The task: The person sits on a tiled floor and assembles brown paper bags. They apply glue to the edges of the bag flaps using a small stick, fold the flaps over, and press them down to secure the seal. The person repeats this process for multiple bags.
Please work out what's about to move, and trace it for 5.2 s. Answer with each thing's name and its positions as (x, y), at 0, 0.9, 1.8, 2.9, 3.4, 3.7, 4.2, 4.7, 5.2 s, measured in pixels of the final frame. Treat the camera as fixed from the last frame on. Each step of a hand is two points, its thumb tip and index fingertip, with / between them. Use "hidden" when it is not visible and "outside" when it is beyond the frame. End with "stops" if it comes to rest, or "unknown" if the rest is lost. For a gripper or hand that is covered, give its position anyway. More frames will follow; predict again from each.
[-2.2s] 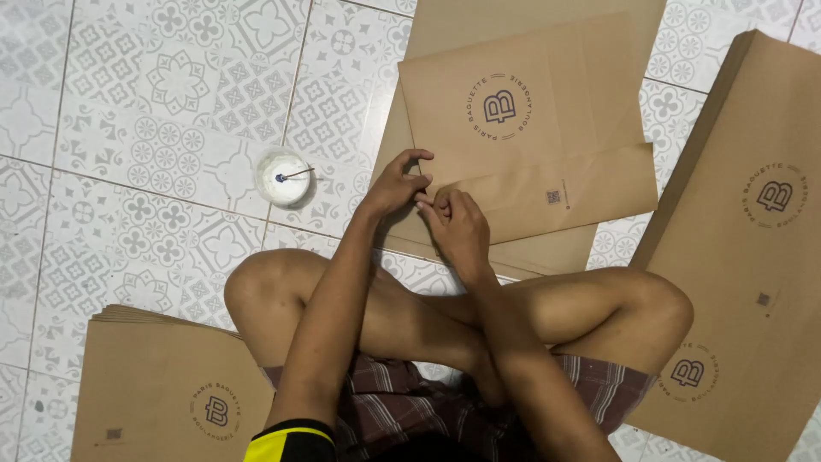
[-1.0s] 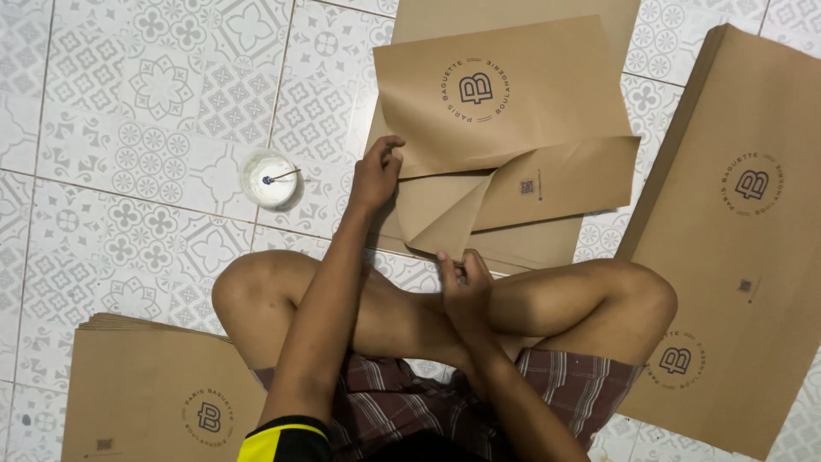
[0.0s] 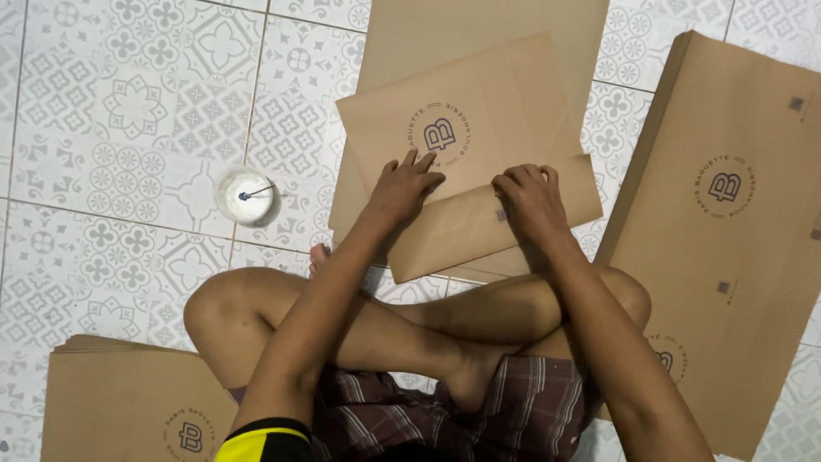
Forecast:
brown paper bag with logo: (470, 151) (466, 150) (465, 153) (450, 156) (445, 157) (449, 160) (449, 166) (457, 167) (457, 165)
small glue stick with blue tip: (258, 191) (258, 191) (258, 191) (258, 191) (250, 193) (255, 195) (320, 184) (393, 206) (400, 203)
left hand: (433, 188)/(444, 180) (430, 173)/(426, 158) (374, 203)/(353, 179) (369, 250)/(350, 245) (358, 239)/(343, 231) (361, 243)/(344, 232) (380, 271)/(338, 200) (381, 263)/(346, 191) (380, 263)/(352, 190)
right hand: (500, 194)/(495, 184) (511, 234)/(511, 227) (568, 178)/(578, 175) (290, 193)/(282, 176) (278, 197)/(268, 188) (268, 191)/(269, 189) (341, 192)/(341, 189) (411, 211)/(411, 208) (423, 205)/(421, 199)

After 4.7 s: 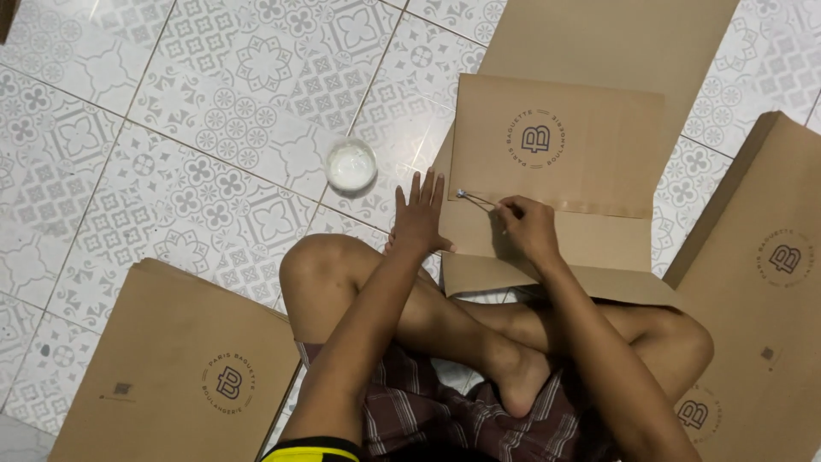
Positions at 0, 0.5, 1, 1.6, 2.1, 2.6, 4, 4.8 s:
small glue stick with blue tip: (482, 200) (495, 198) (509, 199) (597, 212) (650, 226) (605, 218) (489, 200) (500, 203)
left hand: (456, 251)/(442, 177) (455, 251)/(447, 177) (453, 248)/(448, 177) (454, 249)/(449, 178) (475, 196)/(458, 181) (463, 181)/(461, 179) (468, 178)/(467, 174) (463, 178)/(466, 171)
right hand: (501, 208)/(499, 206) (520, 203)/(516, 198) (532, 202)/(527, 197) (624, 221)/(621, 214) (669, 239)/(667, 239) (622, 230)/(620, 226) (511, 208)/(505, 203) (523, 211)/(518, 206)

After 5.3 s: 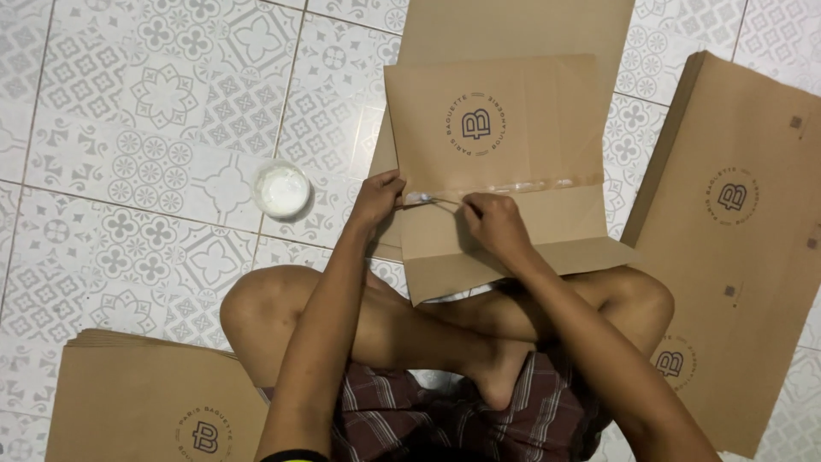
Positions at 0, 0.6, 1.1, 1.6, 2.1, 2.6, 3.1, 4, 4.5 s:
small glue stick with blue tip: (444, 200) (553, 194) (615, 187) (614, 188) (599, 191) (589, 188) (518, 196) (455, 198) (584, 191)
left hand: (406, 180)/(410, 171) (400, 182)/(399, 174) (396, 182)/(395, 176) (396, 183)/(392, 177) (397, 183)/(393, 177) (398, 183)/(394, 177) stops
right hand: (466, 207)/(462, 201) (577, 202)/(574, 197) (636, 197)/(636, 195) (635, 199)/(632, 199) (616, 203)/(612, 208) (603, 206)/(603, 208) (537, 209)/(535, 215) (471, 207)/(470, 211) (606, 198)/(603, 193)

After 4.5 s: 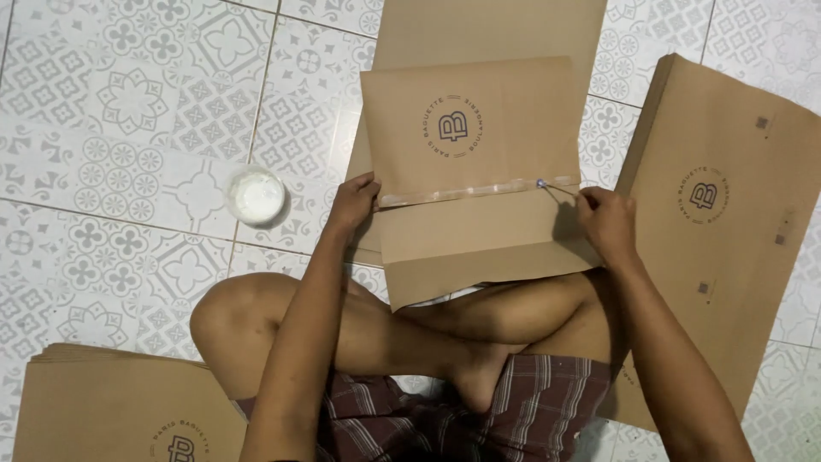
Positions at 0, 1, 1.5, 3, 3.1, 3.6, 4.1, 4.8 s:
brown paper bag with logo: (477, 158) (465, 164) (458, 175) (460, 160) stops
small glue stick with blue tip: (562, 190) (279, 189) (279, 200) stops
left hand: (378, 184)/(378, 175) (362, 228)/(356, 229) (377, 258)/(363, 277) (364, 190)/(348, 177) (360, 185)/(348, 175) (363, 190)/(351, 177) stops
right hand: (582, 196)/(579, 191) (281, 195)/(289, 189) (471, 187)/(463, 176) (549, 196)/(563, 189) stops

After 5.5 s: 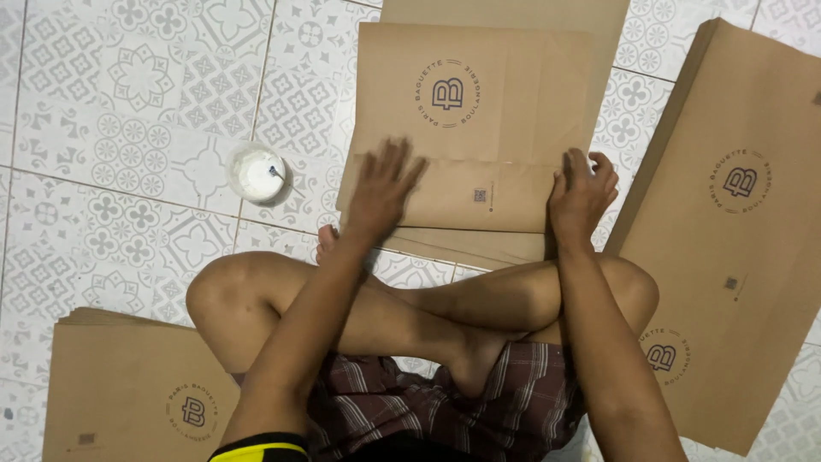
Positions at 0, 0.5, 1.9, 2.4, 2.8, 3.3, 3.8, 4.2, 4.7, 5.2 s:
left hand: (415, 186)/(426, 160) (398, 174)/(394, 143) (437, 198)/(447, 171) (443, 203)/(444, 170) (442, 201)/(445, 168) (432, 199)/(418, 161) (367, 173)/(348, 139) (363, 167)/(352, 159) (364, 161)/(356, 159) (358, 161)/(353, 160)
right hand: (559, 175)/(572, 154) (537, 173)/(556, 150) (505, 185)/(499, 172) (474, 211)/(489, 175) (475, 210)/(488, 171) (474, 208)/(486, 170) (473, 209)/(485, 169) (491, 198)/(501, 163) (572, 172)/(582, 171) (574, 169)/(583, 167)

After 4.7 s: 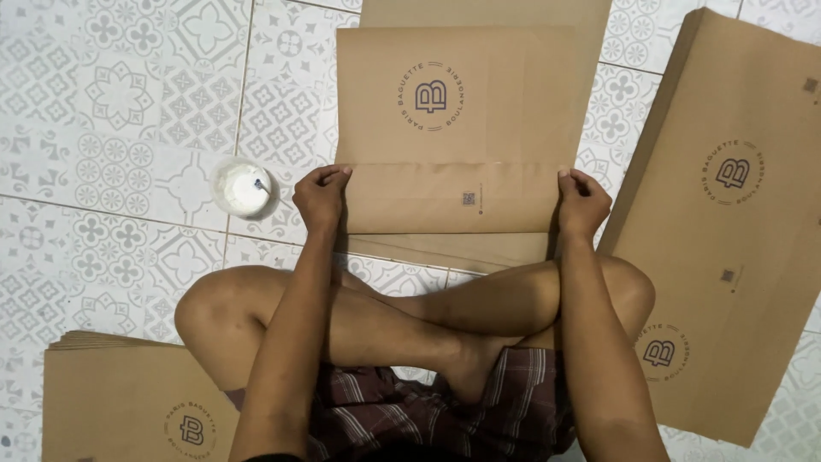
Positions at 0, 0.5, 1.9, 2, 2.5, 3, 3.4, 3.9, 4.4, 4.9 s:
left hand: (350, 171)/(342, 169) (344, 171)/(339, 170) (344, 166)/(343, 163) (339, 165)/(339, 165) (423, 194)/(421, 162) (425, 191)/(421, 160) (424, 191)/(420, 161) (465, 186)/(468, 153) (505, 181)/(505, 149) (501, 181)/(506, 148)
right hand: (561, 171)/(571, 170) (563, 168)/(572, 165) (561, 166)/(566, 167) (561, 166)/(565, 166) (414, 211)/(413, 176) (479, 187)/(490, 155) (516, 184)/(536, 159) (551, 174)/(565, 164) (559, 168)/(568, 163) (557, 167)/(569, 159)

